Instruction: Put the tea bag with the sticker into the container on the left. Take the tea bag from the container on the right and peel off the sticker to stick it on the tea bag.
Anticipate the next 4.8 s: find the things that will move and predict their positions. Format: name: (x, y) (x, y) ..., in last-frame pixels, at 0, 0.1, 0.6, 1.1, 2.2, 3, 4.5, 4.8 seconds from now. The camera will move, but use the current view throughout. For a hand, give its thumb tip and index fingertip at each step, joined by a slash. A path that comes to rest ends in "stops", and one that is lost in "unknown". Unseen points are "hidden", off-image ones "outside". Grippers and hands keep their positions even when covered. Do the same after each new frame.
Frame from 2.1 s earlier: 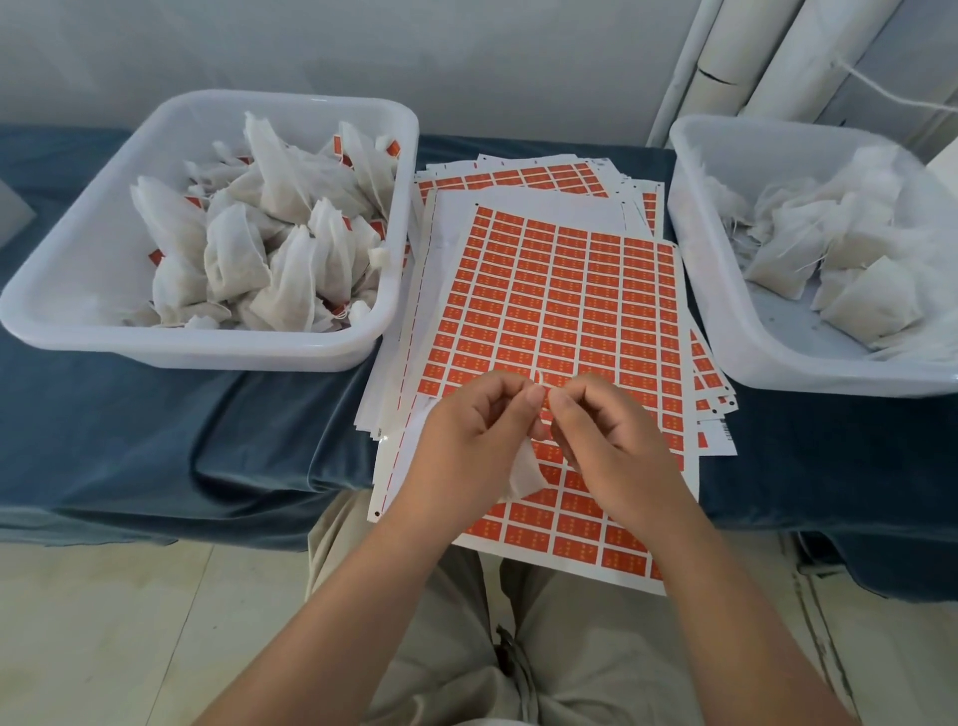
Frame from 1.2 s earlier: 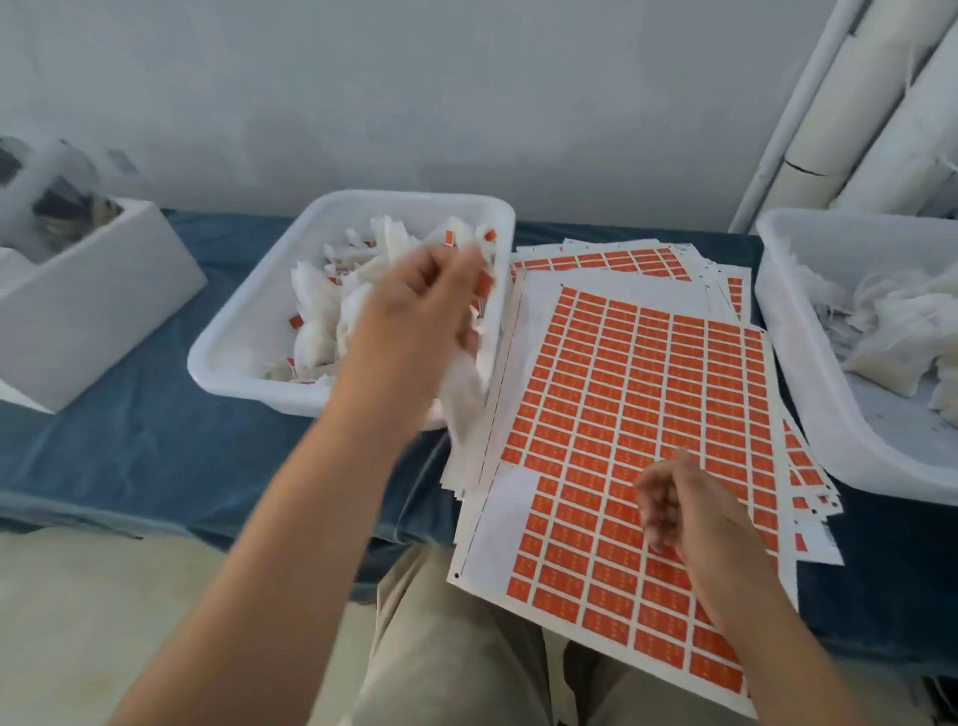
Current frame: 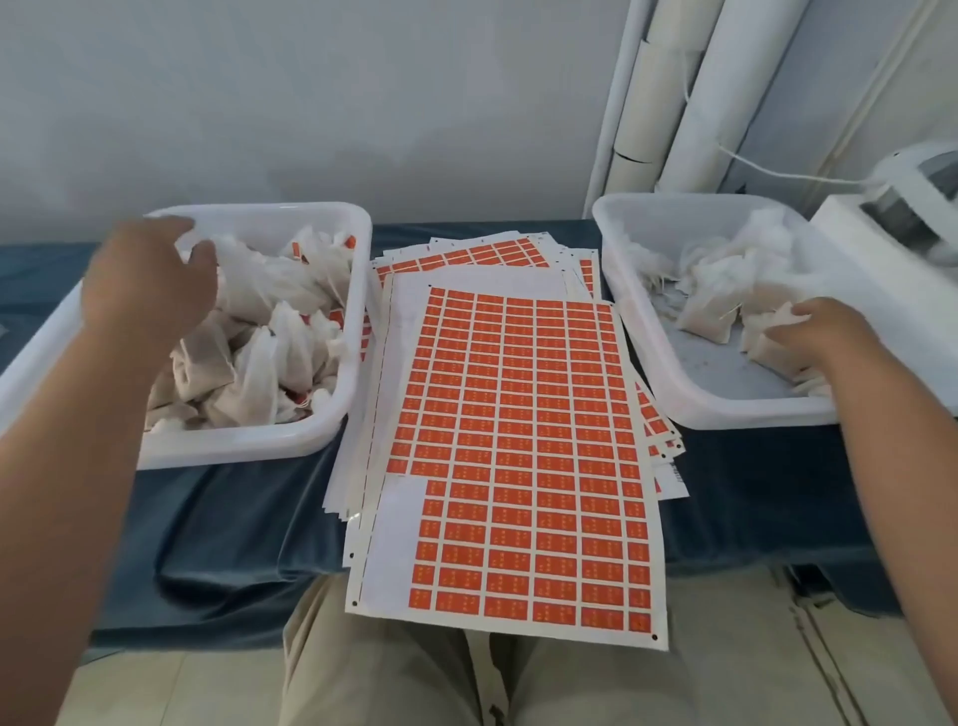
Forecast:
white tea bag: (778, 338) (772, 341) (755, 319) (513, 503) (472, 538) (505, 539) hidden hidden
left hand: (202, 245)/(190, 229) (209, 229)/(205, 219) (383, 364)/(391, 364) (565, 533)/(567, 504) (503, 495)/(507, 529) (514, 488)/(523, 540) (401, 486)/(412, 480) (407, 496)/(415, 490)
right hand: (768, 334)/(791, 313) (783, 342)/(796, 331) (770, 275)/(798, 269) (483, 506)/(497, 492) (540, 497)/(557, 550) (578, 433)/(573, 477) (406, 467)/(405, 453) (410, 497)/(414, 488)

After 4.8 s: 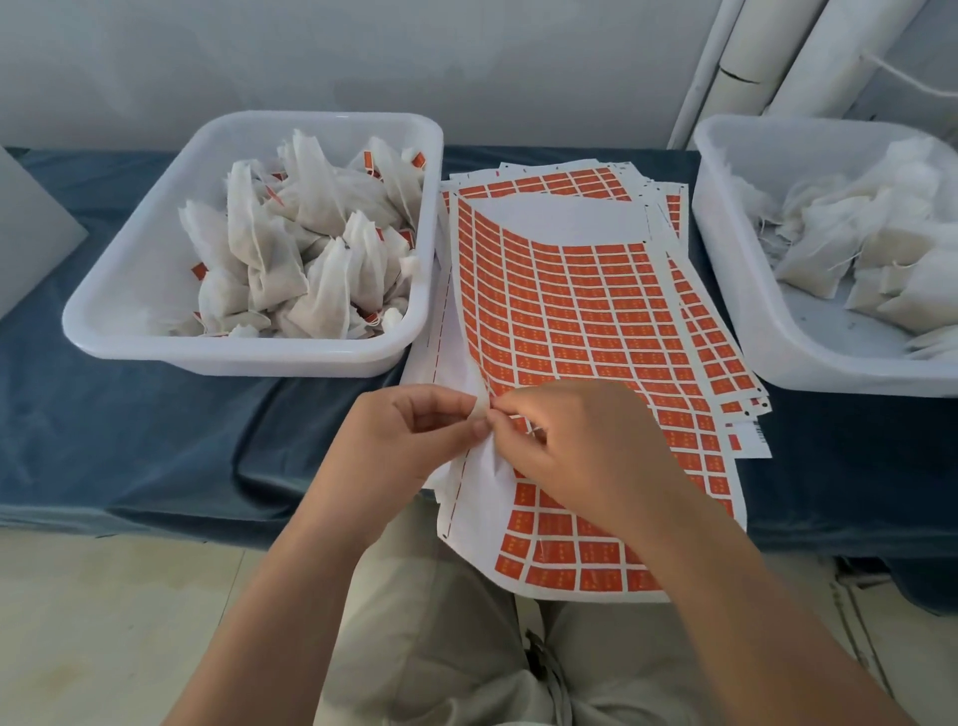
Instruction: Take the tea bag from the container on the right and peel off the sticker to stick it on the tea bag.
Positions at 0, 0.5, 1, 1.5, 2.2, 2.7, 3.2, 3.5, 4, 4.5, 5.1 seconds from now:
white tea bag: hidden (622, 511) (619, 485) (609, 469) (585, 459) (580, 474) (558, 466) (546, 462) (542, 489) (537, 493) (542, 483)
small orange sticker with white back: (482, 401) (521, 387) (585, 365) (537, 378) (585, 372) (612, 400) (615, 417) (594, 403) (586, 415) (587, 431) (562, 403)
left hand: (483, 421)/(491, 416) (465, 401)/(464, 385) (528, 380)/(547, 399) (534, 381)/(552, 392) (590, 361)/(607, 368) (609, 393)/(630, 424) (617, 405)/(609, 439) (555, 369)/(571, 426) (578, 391)/(596, 396) (590, 425)/(598, 426) (558, 402)/(564, 399)
right hand: (486, 422)/(488, 415) (533, 378)/(527, 402) (617, 351)/(601, 369) (629, 362)/(602, 345) (639, 367)/(635, 330) (619, 351)/(630, 334) (620, 352)/(627, 327) (630, 344)/(643, 322) (618, 350)/(632, 331) (600, 362)/(604, 338) (558, 405)/(549, 419)

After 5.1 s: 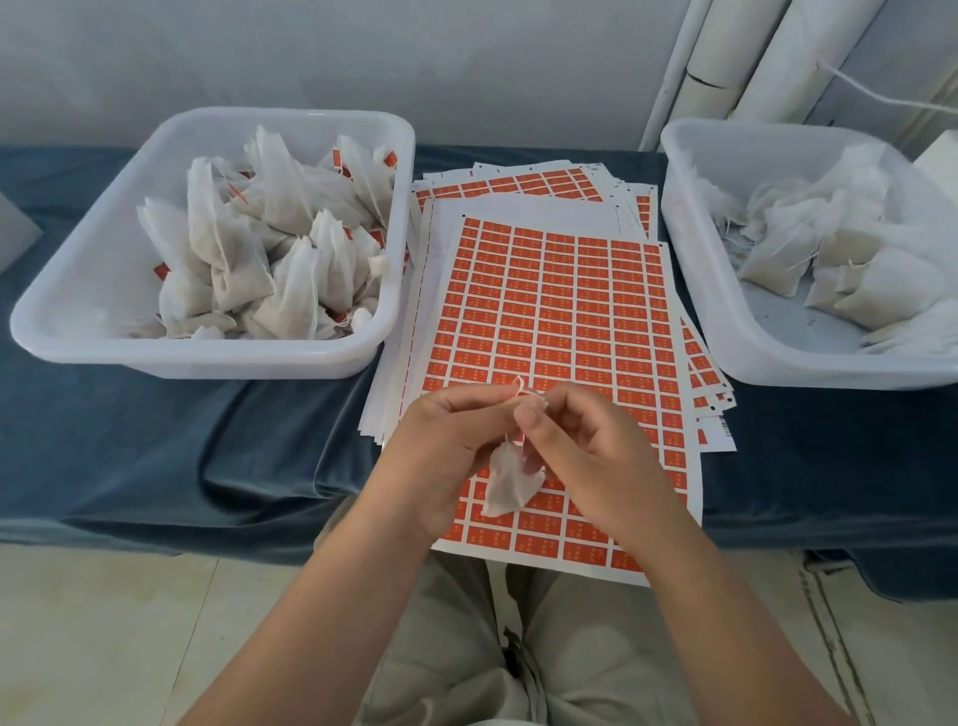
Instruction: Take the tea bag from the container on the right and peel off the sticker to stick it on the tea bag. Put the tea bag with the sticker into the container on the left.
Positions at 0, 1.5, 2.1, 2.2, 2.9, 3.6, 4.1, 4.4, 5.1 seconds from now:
white tea bag: (510, 481) (180, 31) hidden hidden hidden (294, 187) stops
white tea bag: (891, 289) (891, 289) (891, 289) (891, 289) (881, 266) (852, 282) (684, 289) (588, 360) (556, 409)
small orange sticker with white back: (530, 401) outside (245, 202) stops
left hand: (526, 401)/(533, 397) outside (279, 132)/(265, 142) (284, 151)/(273, 141) (329, 136)/(306, 104) (567, 354)/(571, 355) (592, 331)/(579, 287) (625, 410)/(574, 309) (577, 426)/(594, 393)
right hand: (524, 403)/(517, 417) (523, 447)/(508, 462) (539, 456)/(529, 466) (542, 462)/(529, 469) (844, 282)/(893, 241) (880, 285)/(882, 305) (686, 273)/(686, 242) (601, 340)/(612, 292) (585, 388)/(560, 375)

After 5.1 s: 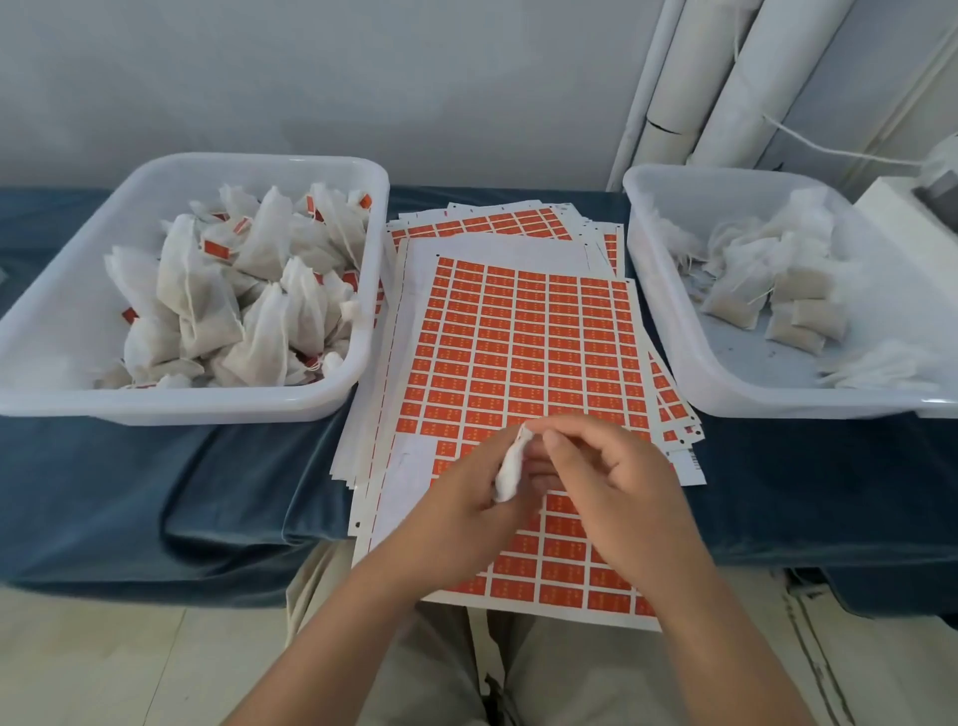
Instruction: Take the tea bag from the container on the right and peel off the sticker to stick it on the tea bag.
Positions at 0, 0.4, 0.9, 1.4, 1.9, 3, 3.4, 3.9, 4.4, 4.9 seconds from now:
white tea bag: (513, 464) (510, 484) (499, 479) (499, 529) (488, 503) hidden hidden hidden hidden (564, 484)
small orange sticker with white back: hidden hidden hidden hidden hidden hidden (426, 439) (430, 437) (475, 416) (530, 385)
left hand: (546, 468)/(562, 434) (515, 432)/(518, 385) (519, 427)/(539, 454) (540, 446)/(530, 501) (490, 435)/(501, 449) (416, 456)/(405, 408) (416, 458)/(381, 375) (425, 453)/(394, 366) (398, 443)/(393, 386) (476, 394)/(482, 393)
right hand: (551, 432)/(527, 418) (519, 464)/(516, 475) (564, 450)/(569, 482) (584, 457)/(625, 494) (572, 413)/(539, 413) (419, 449)/(437, 414) (439, 446)/(443, 432) (443, 446)/(448, 434) (486, 409)/(481, 415) (564, 371)/(553, 376)

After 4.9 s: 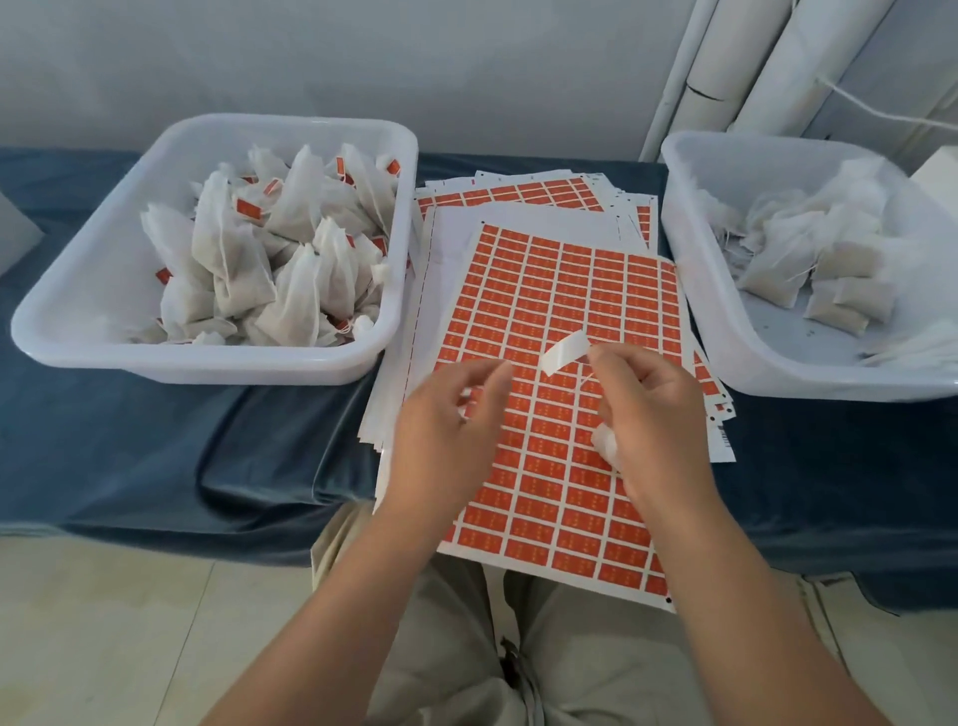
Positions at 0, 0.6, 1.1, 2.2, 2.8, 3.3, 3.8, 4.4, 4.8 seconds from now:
white tea bag: (606, 445) (615, 460) (540, 446) (516, 467) (487, 486) (535, 478) (516, 457) (516, 459) (514, 473)
small orange sticker with white back: (564, 352) (510, 353) (557, 388) (553, 400) (547, 425) (545, 413) (544, 393) (544, 399) (546, 412)
left hand: (509, 360)/(512, 360) (504, 359)/(514, 377) (565, 374)/(580, 398) (525, 374)/(547, 377) (548, 406)/(557, 409) (549, 394)/(558, 413) (534, 377)/(549, 384) (540, 380)/(549, 401) (534, 389)/(547, 406)
right hand: (600, 338)/(587, 344) (605, 372)/(602, 329) (576, 367)/(573, 301) (589, 358)/(580, 332) (571, 366)/(558, 331) (561, 341)/(587, 272) (542, 391)/(537, 408) (546, 396)/(549, 435) (551, 397)/(535, 421)

